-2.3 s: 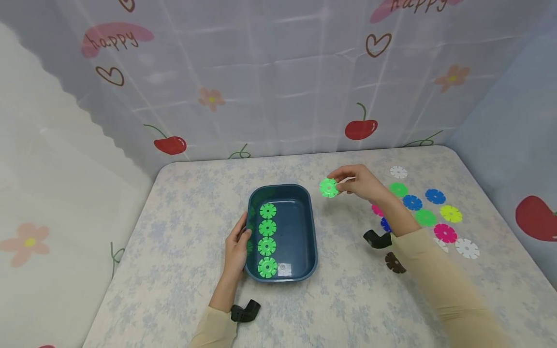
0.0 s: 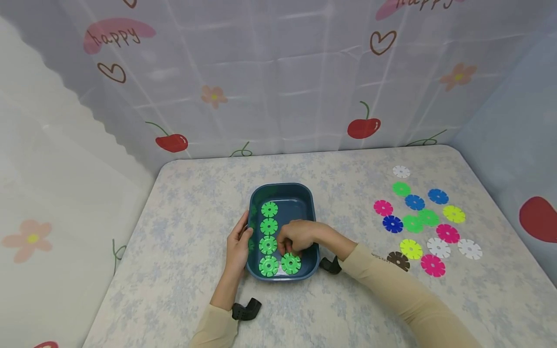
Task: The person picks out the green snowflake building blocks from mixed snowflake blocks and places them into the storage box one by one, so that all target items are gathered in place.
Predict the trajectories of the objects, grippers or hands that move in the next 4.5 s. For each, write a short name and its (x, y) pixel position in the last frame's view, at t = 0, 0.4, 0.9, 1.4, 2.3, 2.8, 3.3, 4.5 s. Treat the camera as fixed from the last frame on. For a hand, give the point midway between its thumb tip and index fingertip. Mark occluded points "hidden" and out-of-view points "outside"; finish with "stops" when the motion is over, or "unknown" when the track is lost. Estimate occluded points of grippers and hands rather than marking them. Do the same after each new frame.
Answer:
green snowflake block: (401, 189) (401, 189) (401, 189) (401, 188) (401, 188) (401, 187) (400, 184) (317, 200)
right hand: (292, 255) (292, 254) (290, 236) (368, 180) (403, 186) (403, 187) (403, 183) (320, 195)

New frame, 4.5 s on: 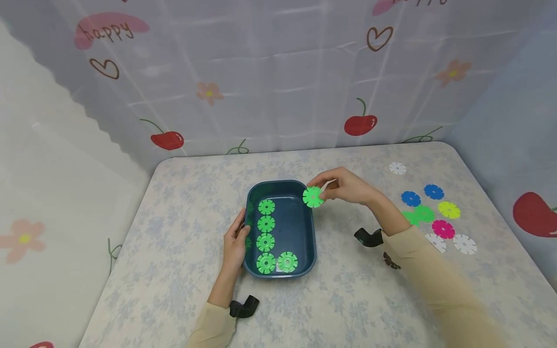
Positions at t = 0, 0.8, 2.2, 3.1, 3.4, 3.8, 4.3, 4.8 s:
green snowflake block: (313, 197) (283, 232) (286, 241) stops
right hand: (316, 192) (284, 228) (286, 237) (286, 237) (286, 235) (287, 236) (285, 227) (368, 208)

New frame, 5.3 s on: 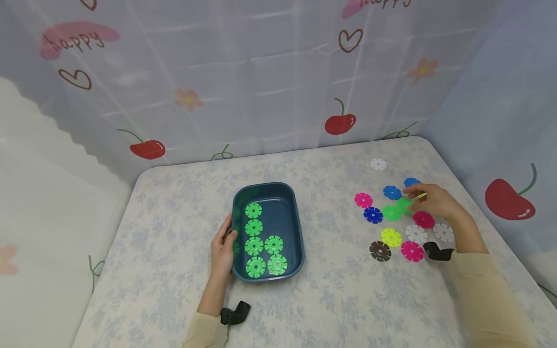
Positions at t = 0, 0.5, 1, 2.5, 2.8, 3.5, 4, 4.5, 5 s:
green snowflake block: (406, 206) (406, 206) (406, 203) (312, 180) (284, 190) (267, 216) (269, 221) (271, 223) (272, 225)
right hand: (407, 200) (405, 204) (408, 204) (316, 173) (287, 184) (268, 208) (270, 212) (272, 215) (273, 217)

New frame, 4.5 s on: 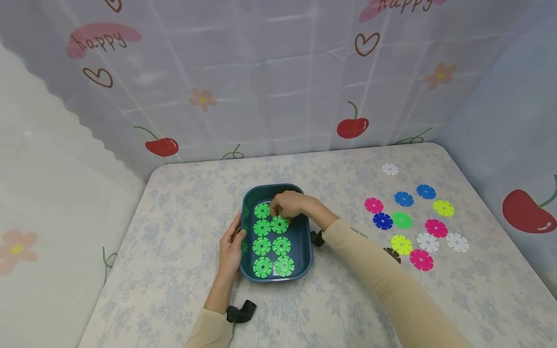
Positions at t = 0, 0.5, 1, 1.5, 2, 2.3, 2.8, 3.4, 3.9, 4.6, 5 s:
right hand: (280, 216) (282, 218) (282, 218) (278, 209) (336, 191) (374, 192) (399, 208) (403, 215) (403, 220) (405, 217) (410, 213)

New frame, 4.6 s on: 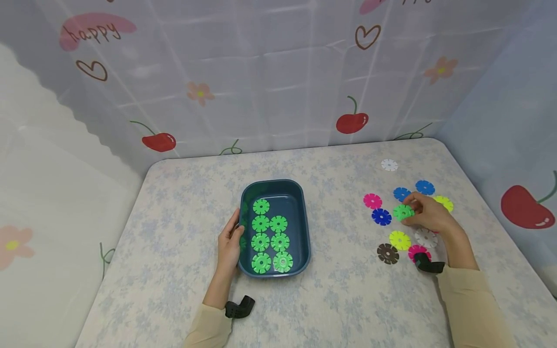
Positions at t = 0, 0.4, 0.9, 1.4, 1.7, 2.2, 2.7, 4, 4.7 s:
green snowflake block: (403, 213) (403, 213) (404, 203) (384, 198) (359, 187) (299, 180) (273, 193) (276, 203) (278, 204)
right hand: (404, 213) (409, 209) (409, 200) (389, 192) (364, 182) (304, 174) (276, 187) (277, 194) (276, 195)

